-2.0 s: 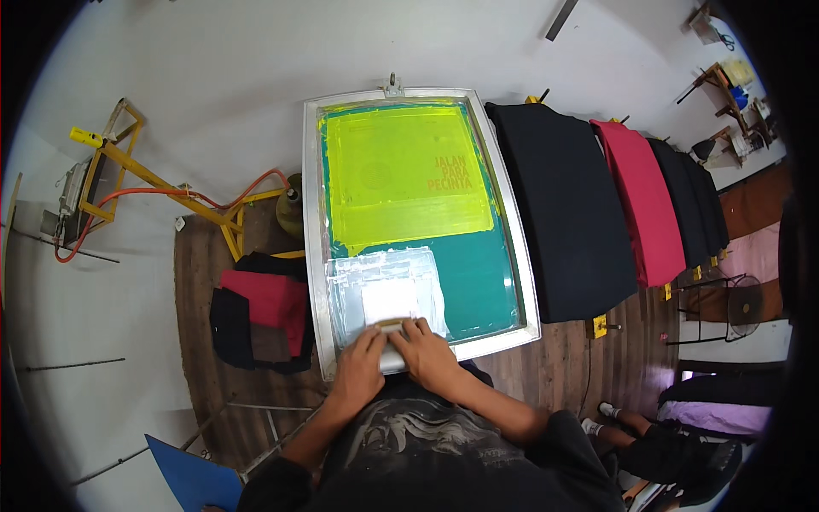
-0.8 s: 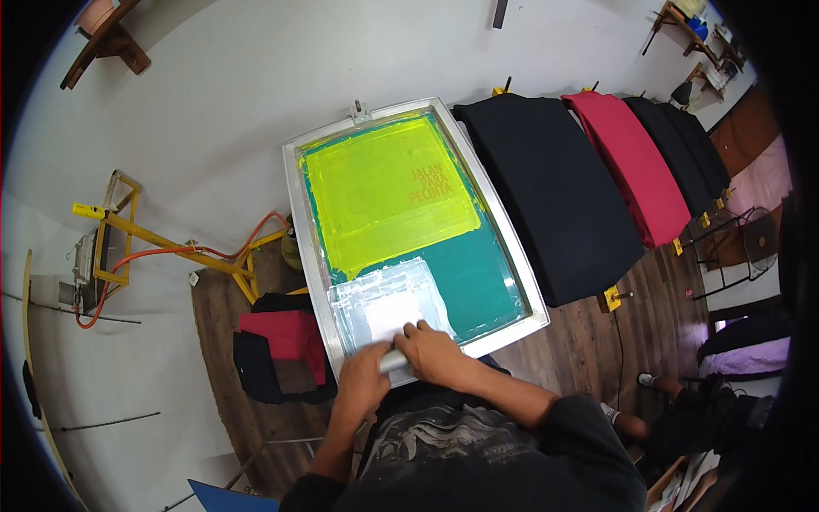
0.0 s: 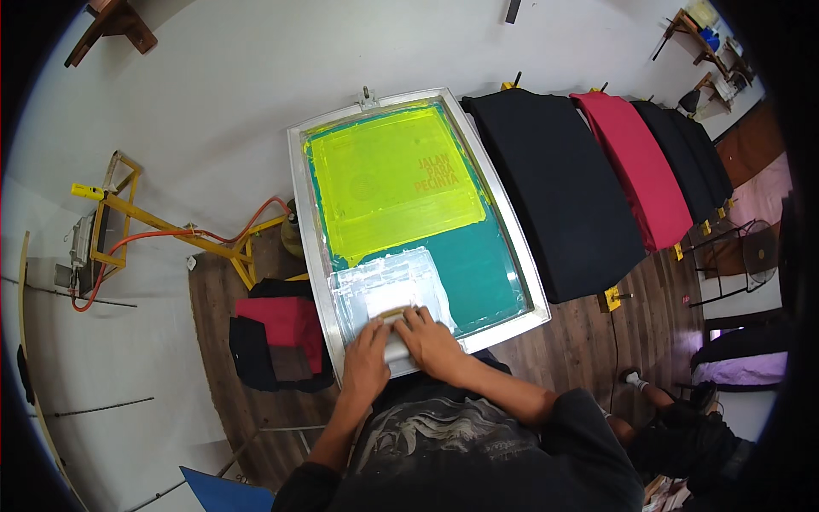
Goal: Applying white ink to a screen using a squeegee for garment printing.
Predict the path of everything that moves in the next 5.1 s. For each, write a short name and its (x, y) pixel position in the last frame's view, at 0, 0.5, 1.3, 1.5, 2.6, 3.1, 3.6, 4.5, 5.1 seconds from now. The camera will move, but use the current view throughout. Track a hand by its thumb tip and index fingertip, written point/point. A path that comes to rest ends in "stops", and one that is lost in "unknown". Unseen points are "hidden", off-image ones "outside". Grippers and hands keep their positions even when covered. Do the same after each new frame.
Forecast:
small aluminum-handled squeegee: (395, 335) (397, 337) (394, 347) (398, 342) (377, 292) (383, 314) (387, 312) (396, 329) (377, 285)
left hand: (379, 357)/(386, 327) (380, 359)/(389, 328) (378, 365)/(388, 333) (383, 370)/(392, 337) (362, 305)/(376, 282) (372, 333)/(385, 312) (376, 330)/(385, 310) (379, 344)/(387, 321) (362, 296)/(375, 281)
right hand: (414, 344)/(402, 323) (415, 347)/(405, 326) (419, 358)/(406, 332) (418, 355)/(409, 334) (395, 297)/(390, 285) (407, 321)/(398, 310) (412, 321)/(396, 303) (412, 331)/(398, 314) (397, 288)/(390, 278)

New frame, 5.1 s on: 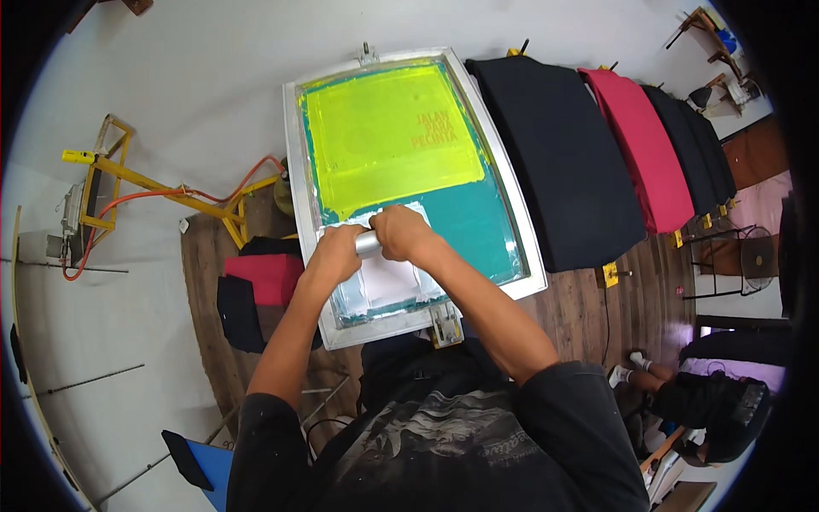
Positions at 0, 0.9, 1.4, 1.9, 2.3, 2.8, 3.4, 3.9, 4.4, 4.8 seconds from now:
small aluminum-handled squeegee: (367, 242) (399, 312) (396, 307) (395, 306) (389, 309) (391, 313) (367, 288) (387, 240) (393, 292) (395, 305)
left hand: (351, 254)/(365, 238) (371, 330)/(384, 300) (375, 330)/(381, 298) (373, 324)/(382, 296) (371, 317)/(384, 300) (372, 331)/(383, 300) (350, 302)/(362, 275) (371, 257)/(383, 242) (375, 304)/(386, 290) (373, 323)/(383, 294)
right hand: (387, 247)/(380, 236) (447, 345)/(465, 338) (443, 341)/(459, 344) (443, 347)/(460, 340) (409, 306)/(400, 291) (413, 320)/(396, 299) (390, 293)/(374, 273) (409, 248)/(399, 236) (415, 296)/(404, 283) (414, 311)/(396, 291)

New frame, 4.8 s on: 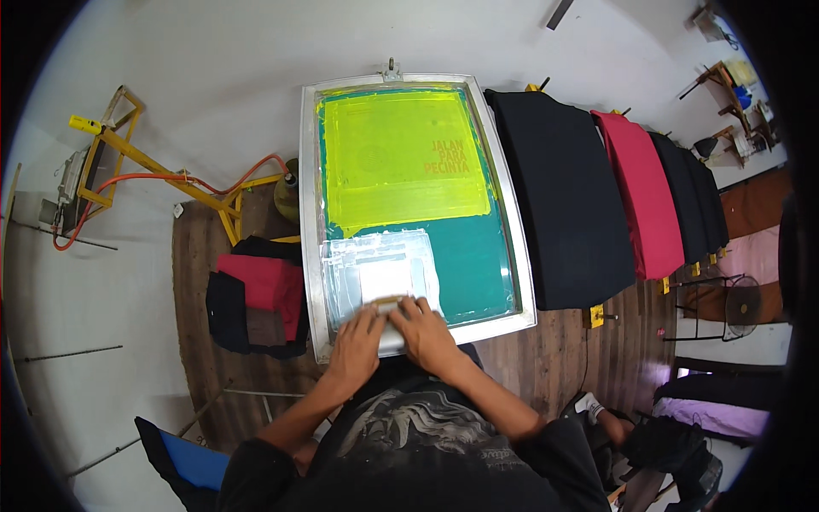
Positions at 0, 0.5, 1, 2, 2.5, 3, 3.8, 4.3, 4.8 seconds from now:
small aluminum-handled squeegee: (390, 324) (382, 260) (391, 320) (387, 295) (380, 264) (391, 324) (392, 339) (387, 325) (378, 261)
left hand: (367, 338)/(380, 312) (363, 273)/(377, 256) (369, 329)/(385, 306) (367, 311)/(381, 286) (363, 279)/(376, 259) (368, 333)/(383, 312) (372, 345)/(387, 322) (366, 333)/(379, 310) (360, 273)/(374, 256)
right hand: (408, 332)/(394, 310) (404, 268)/(393, 252) (414, 323)/(399, 303) (410, 303)/(396, 286) (404, 272)/(391, 256) (413, 327)/(396, 304) (411, 339)/(404, 323) (403, 329)/(395, 309) (399, 275)/(390, 256)

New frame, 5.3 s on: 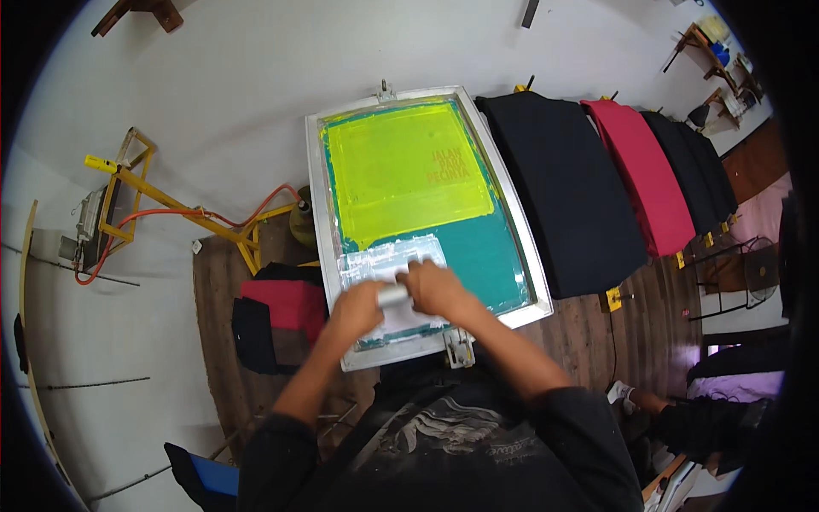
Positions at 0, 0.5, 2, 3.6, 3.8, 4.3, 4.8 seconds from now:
small aluminum-handled squeegee: (392, 294) (397, 297) (414, 333) (403, 326) (391, 279) (399, 316) (411, 341)
left hand: (378, 310)/(390, 291) (379, 307)/(391, 285) (387, 346)/(401, 319) (387, 335)/(399, 312) (375, 289)/(387, 270) (383, 329)/(396, 304) (410, 373)/(395, 331)
right hand: (416, 301)/(402, 283) (415, 302)/(404, 284) (462, 365)/(484, 367) (425, 326)/(412, 312) (411, 279)/(400, 267) (420, 322)/(407, 300) (432, 366)/(423, 328)

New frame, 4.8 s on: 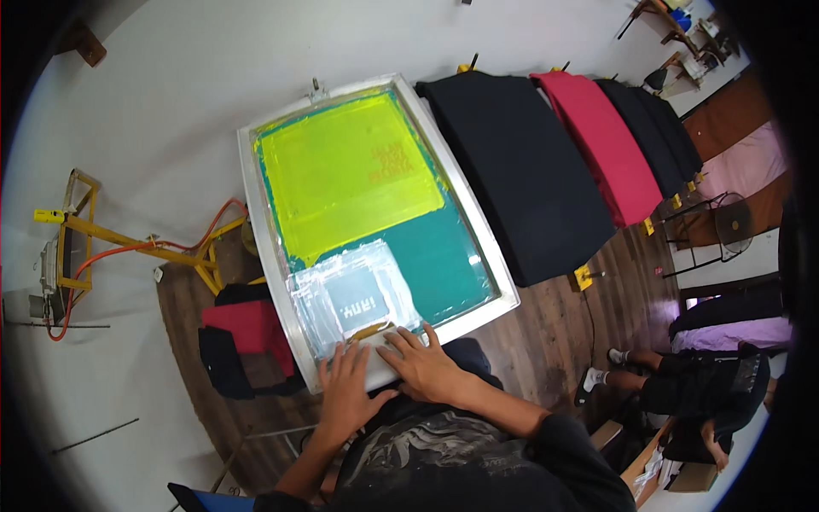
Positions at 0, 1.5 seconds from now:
small aluminum-handled squeegee: (376, 355) (485, 354)
aluminum-framed green printing screen: (367, 219) (479, 177)
left hand: (381, 386)/(358, 347) (327, 354)/(334, 336)
right hand: (401, 377)/(386, 340) (591, 217)/(584, 229)

